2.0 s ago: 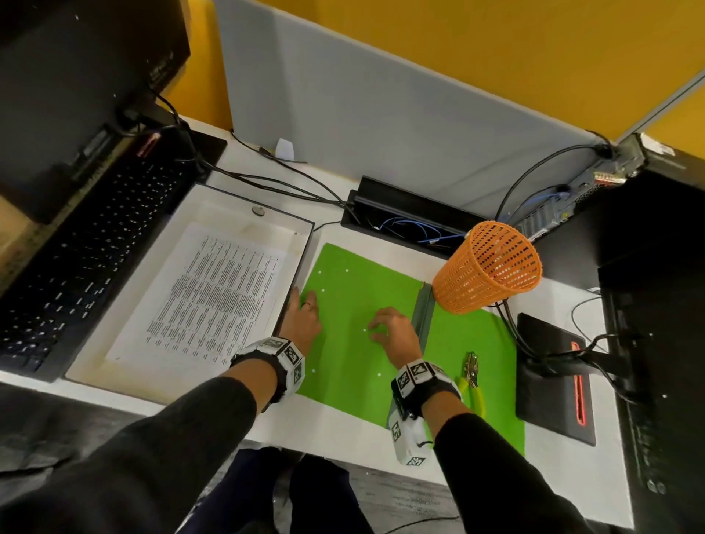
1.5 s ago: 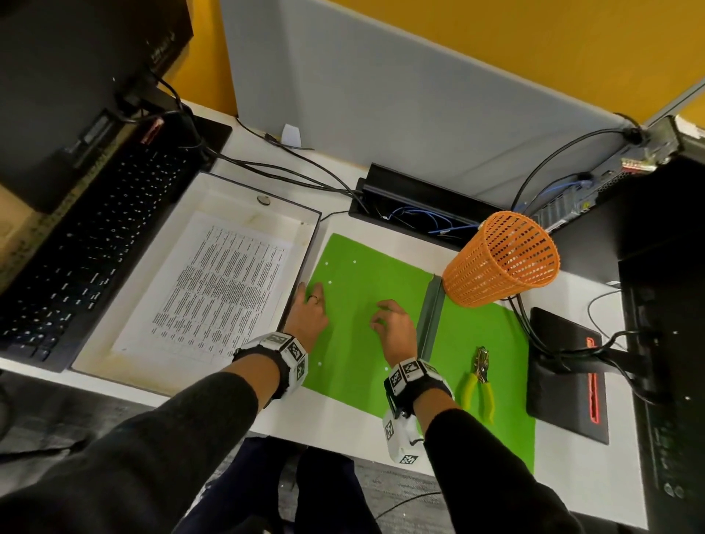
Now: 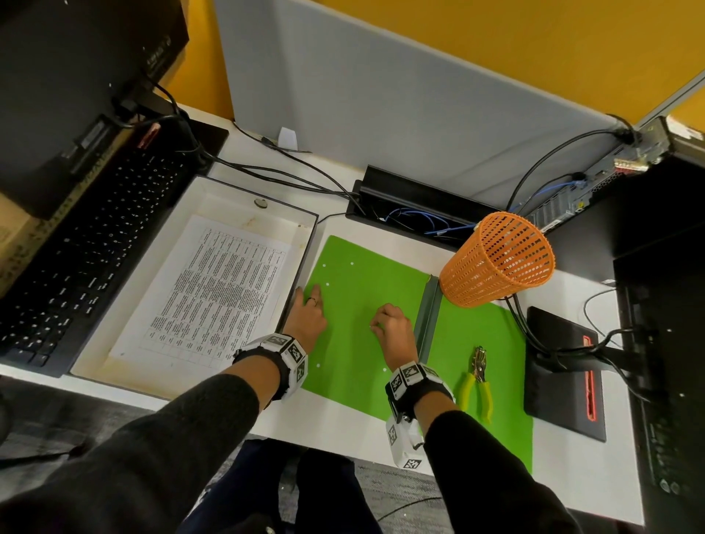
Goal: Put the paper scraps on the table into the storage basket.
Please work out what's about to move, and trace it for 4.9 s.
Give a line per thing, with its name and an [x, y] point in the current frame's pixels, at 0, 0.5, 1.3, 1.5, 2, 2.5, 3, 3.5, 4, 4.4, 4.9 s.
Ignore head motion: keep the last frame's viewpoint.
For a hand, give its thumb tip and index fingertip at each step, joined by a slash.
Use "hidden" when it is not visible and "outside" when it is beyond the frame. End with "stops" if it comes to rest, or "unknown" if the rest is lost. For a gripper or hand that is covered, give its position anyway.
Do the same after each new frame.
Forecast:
right hand: [372, 327]/[372, 327] [376, 326]/[373, 325] [434, 242]/[426, 240] [508, 221]/[499, 218] [527, 237]/[519, 234] [447, 263]/[445, 267] [388, 370]/[389, 370] [387, 370]/[386, 370] [387, 369]/[388, 372] [388, 371]/[388, 373] [389, 374]/[389, 375]

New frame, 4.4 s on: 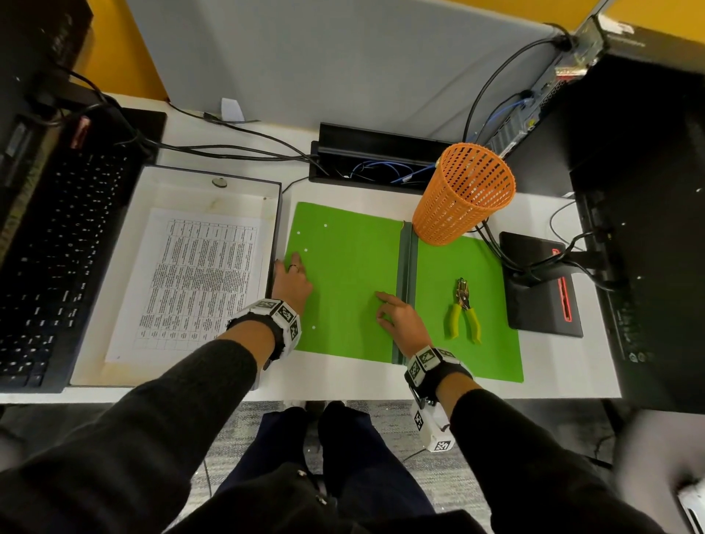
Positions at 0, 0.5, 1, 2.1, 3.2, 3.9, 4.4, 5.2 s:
left hand: [293, 310]/[298, 276] [292, 311]/[296, 280] [293, 308]/[295, 279] [295, 309]/[298, 278] [302, 332]/[302, 260] [295, 336]/[294, 270] stops
right hand: [381, 318]/[381, 320] [382, 320]/[382, 322] [382, 317]/[382, 323] [475, 163]/[469, 156] [469, 141]/[466, 148] [333, 232]/[325, 225] [327, 226]/[325, 227] [345, 230]/[328, 220]

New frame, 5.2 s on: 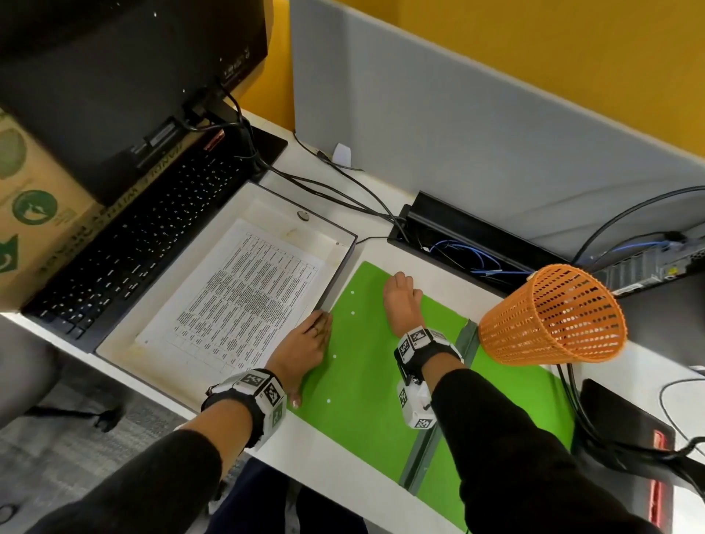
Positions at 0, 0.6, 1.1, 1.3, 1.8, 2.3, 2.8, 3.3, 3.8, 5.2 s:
left hand: [302, 399]/[330, 322] [352, 380]/[394, 324] [378, 380]/[407, 344] [378, 384]/[406, 344] [330, 363]/[349, 312] [325, 361]/[338, 317] stops
right hand: [403, 305]/[389, 286] [473, 256]/[465, 257] [600, 309]/[595, 302] [613, 307]/[600, 303] [444, 281]/[441, 284] [357, 314]/[354, 308] [355, 310]/[354, 311] [376, 319]/[361, 303] [358, 313]/[360, 309] [359, 310]/[358, 313]

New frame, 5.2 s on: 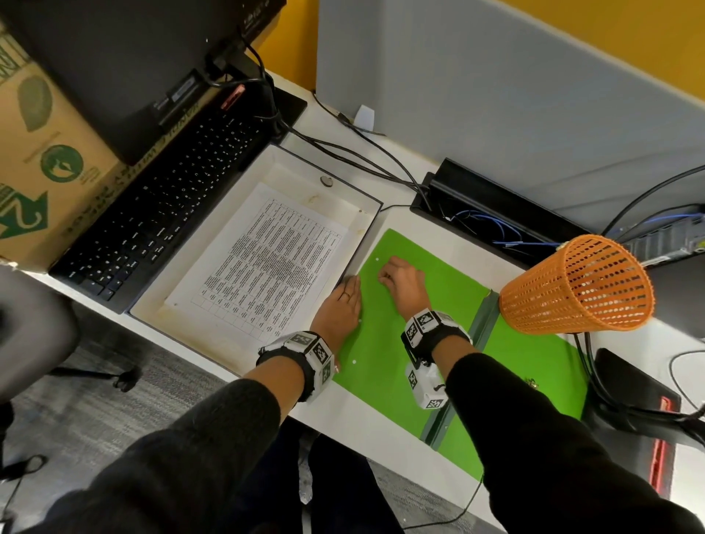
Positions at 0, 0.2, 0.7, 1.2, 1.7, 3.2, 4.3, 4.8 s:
left hand: [355, 329]/[364, 281] [355, 328]/[364, 282] [353, 327]/[364, 282] [367, 326]/[369, 289] [361, 328]/[363, 291] [354, 312]/[364, 287] [366, 316]/[361, 302] [362, 319]/[359, 300]
right hand: [382, 278]/[381, 281] [386, 280]/[383, 282] [413, 268]/[401, 259] [592, 232]/[589, 228] [629, 279]/[610, 273] [387, 258]/[380, 263] [604, 246]/[599, 247] [606, 286]/[606, 286]

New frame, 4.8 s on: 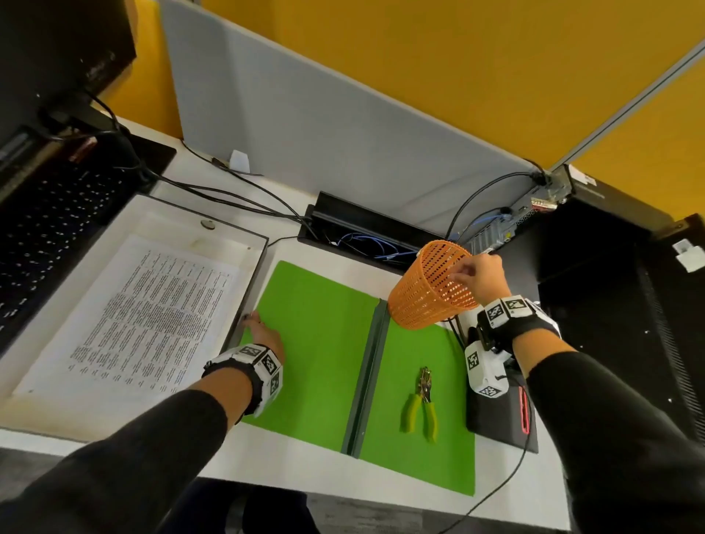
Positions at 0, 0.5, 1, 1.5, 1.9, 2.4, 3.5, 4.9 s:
left hand: [265, 353]/[260, 335] [258, 354]/[256, 342] [254, 401]/[239, 347] [245, 403]/[237, 351] [250, 412]/[239, 350] [257, 410]/[261, 370] [254, 406]/[259, 404] [264, 396]/[261, 398]
right hand: [454, 278]/[454, 278] [366, 260]/[373, 266] [268, 360]/[266, 352] [265, 361]/[267, 360] [272, 352]/[266, 354] [310, 347]/[297, 338] [329, 359]/[316, 347] [329, 356]/[317, 346]

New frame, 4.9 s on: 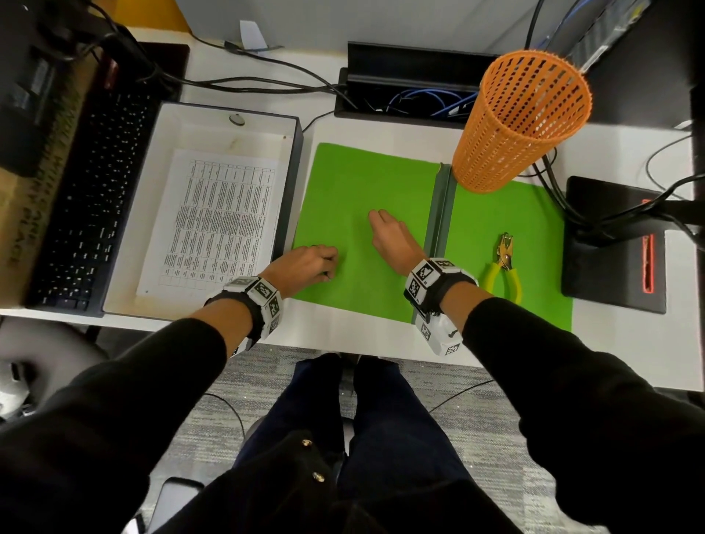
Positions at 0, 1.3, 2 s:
left hand: [328, 279]/[326, 281] [527, 69]/[530, 58] [532, 59]/[532, 59]
right hand: [387, 234]/[374, 226] [557, 89]/[565, 75] [573, 87]/[569, 82]

